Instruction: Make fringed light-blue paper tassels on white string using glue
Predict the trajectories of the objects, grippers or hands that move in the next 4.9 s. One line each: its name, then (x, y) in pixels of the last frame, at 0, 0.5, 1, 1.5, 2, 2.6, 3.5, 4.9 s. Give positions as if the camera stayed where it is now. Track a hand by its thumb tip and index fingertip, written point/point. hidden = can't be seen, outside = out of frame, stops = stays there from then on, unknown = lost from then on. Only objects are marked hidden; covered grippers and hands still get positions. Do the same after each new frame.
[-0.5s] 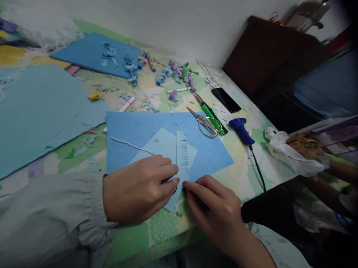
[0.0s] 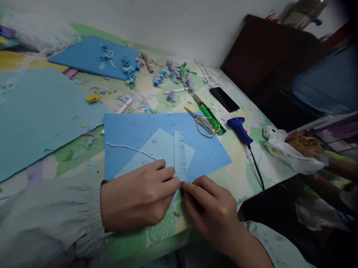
fringed light-blue paper strip: (180, 159) (181, 158) (181, 158) (183, 160) (180, 170) (187, 132) (160, 148) (172, 152)
short white string: (139, 151) (139, 150) (137, 149) (154, 191) (154, 191) (162, 148) hidden (161, 137)
left hand: (176, 193)/(165, 200) (177, 182)/(180, 189) (174, 179)/(177, 187) (172, 158)/(175, 159) (168, 150)/(159, 164) (158, 130)/(158, 135) (162, 133)/(165, 133) (163, 145)/(170, 145)
right hand: (189, 193)/(179, 189) (188, 193)/(181, 189) (189, 193)/(181, 187) (201, 158)/(195, 149) (179, 146)/(180, 139) (205, 115)/(207, 114) (160, 190)/(165, 183) (188, 143)/(185, 140)

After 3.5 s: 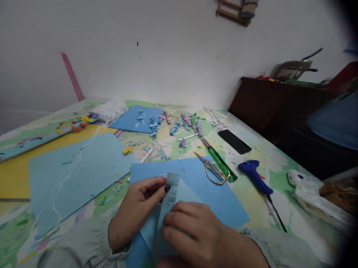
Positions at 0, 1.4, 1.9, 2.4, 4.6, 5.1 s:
fringed light-blue paper strip: (168, 201) (176, 208) (163, 221) (161, 223) (163, 219) (163, 219)
short white string: hidden (169, 190) (169, 194) (168, 197) (171, 198) (171, 198)
dark blue hot glue gun: (253, 176) (253, 176) (251, 170) (252, 169) (230, 219) (231, 220)
left hand: (170, 187)/(173, 185) (170, 198)/(176, 199) (167, 196)/(177, 200) (165, 201)/(178, 202) (163, 202)/(178, 199) (163, 202)/(178, 198)
right hand: (163, 251)/(168, 242) (188, 202)/(186, 199) (255, 178)/(260, 175) (250, 175)/(258, 182) (220, 235)/(225, 246) (220, 236)/(219, 243)

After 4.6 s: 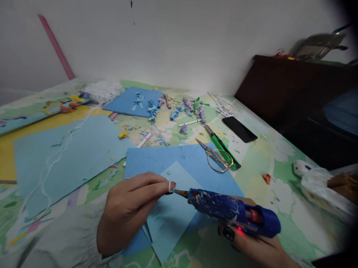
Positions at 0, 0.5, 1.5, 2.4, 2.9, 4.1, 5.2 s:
fringed light-blue paper strip: (159, 208) (160, 208) (161, 209) (161, 208) (162, 207) (162, 206) (170, 199)
dark blue hot glue gun: (235, 211) (235, 212) (236, 212) (236, 215) (234, 215) (234, 215) (258, 206)
right hand: (223, 227)/(227, 236) (223, 227)/(221, 234) (223, 225)/(222, 234) (219, 225)/(225, 238) (222, 227)/(221, 238) (222, 226)/(222, 236) (238, 212)/(236, 216)

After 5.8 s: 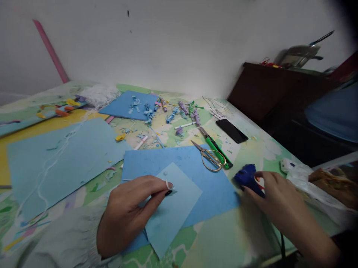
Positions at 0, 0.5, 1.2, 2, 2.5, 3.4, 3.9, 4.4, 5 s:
fringed light-blue paper strip: (170, 195) (175, 196) (175, 196) (175, 195) (174, 195) (173, 194) (174, 193) (176, 192) (177, 191)
short white string: (167, 185) (159, 180) (159, 179) (158, 180) (158, 179) (126, 180) (169, 186) (172, 187) (174, 185)
dark blue hot glue gun: (250, 180) (255, 187) stops
left hand: (165, 189)/(171, 187) (167, 196)/(175, 198) (169, 195)/(175, 199) (169, 195)/(176, 198) (170, 195)/(176, 197) (166, 191)/(170, 194) (168, 192)/(173, 198) stops
right hand: (243, 185)/(249, 178) (179, 201)/(174, 194) (181, 200)/(175, 197) (184, 199)/(179, 189) (184, 199)/(176, 195) (192, 187)/(197, 188) (182, 194)/(183, 187) (183, 195)/(188, 189) (182, 194)/(188, 190)

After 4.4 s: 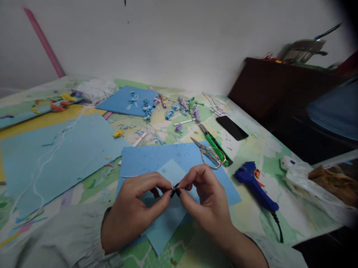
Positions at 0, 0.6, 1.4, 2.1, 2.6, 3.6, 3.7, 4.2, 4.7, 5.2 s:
fringed light-blue paper strip: (175, 189) (176, 188) (175, 187) (176, 185) (179, 186) (181, 222) (183, 223) (212, 234) (225, 210) (196, 184)
short white string: (171, 184) (173, 182) (173, 183) (126, 178) (171, 182) (199, 231) (207, 230) (228, 217) (236, 226) (218, 178)
left hand: (170, 190)/(175, 194) (169, 189)/(174, 195) (167, 186)/(174, 176) (167, 191)/(176, 185) (158, 194)/(173, 191) (158, 265)/(190, 255) (161, 267)/(189, 254) (204, 245)/(214, 237) (219, 234)/(223, 224) (183, 204)/(194, 193)
right hand: (182, 192)/(188, 186) (181, 191)/(187, 187) (183, 186)/(190, 182) (185, 190)/(185, 182) (197, 169)/(191, 165) (208, 176)/(177, 187) (217, 176)/(191, 189) (254, 172)/(244, 180) (264, 172)/(234, 161) (229, 168)/(221, 166)

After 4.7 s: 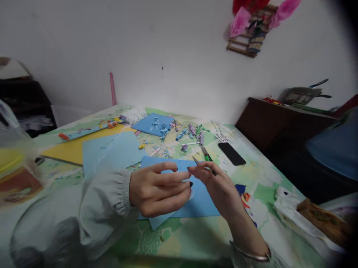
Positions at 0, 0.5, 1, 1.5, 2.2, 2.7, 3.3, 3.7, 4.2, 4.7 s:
fringed light-blue paper strip: (189, 186) (179, 175) (182, 174) (190, 180) (180, 177) (173, 177) (177, 174) (178, 175) (176, 176) (176, 177)
short white string: (192, 194) (193, 175) (189, 192) (185, 212) (177, 203) (173, 194) stops
left hand: (183, 193)/(188, 194) (171, 181)/(178, 180) (173, 177)/(181, 176) (181, 182)/(186, 183) (175, 182)/(174, 177) (156, 166)/(155, 168) (145, 150)/(144, 158) (174, 190)/(173, 176) (173, 183)/(176, 184) (172, 182)/(174, 185)
right hand: (213, 173)/(202, 168) (202, 173)/(197, 171) (214, 191)/(205, 195) (190, 185)/(189, 166) (184, 180)/(189, 172) (179, 179)/(185, 174) (185, 177)/(191, 173) (181, 179)/(186, 176) (177, 182)/(184, 179) (177, 182)/(183, 179)

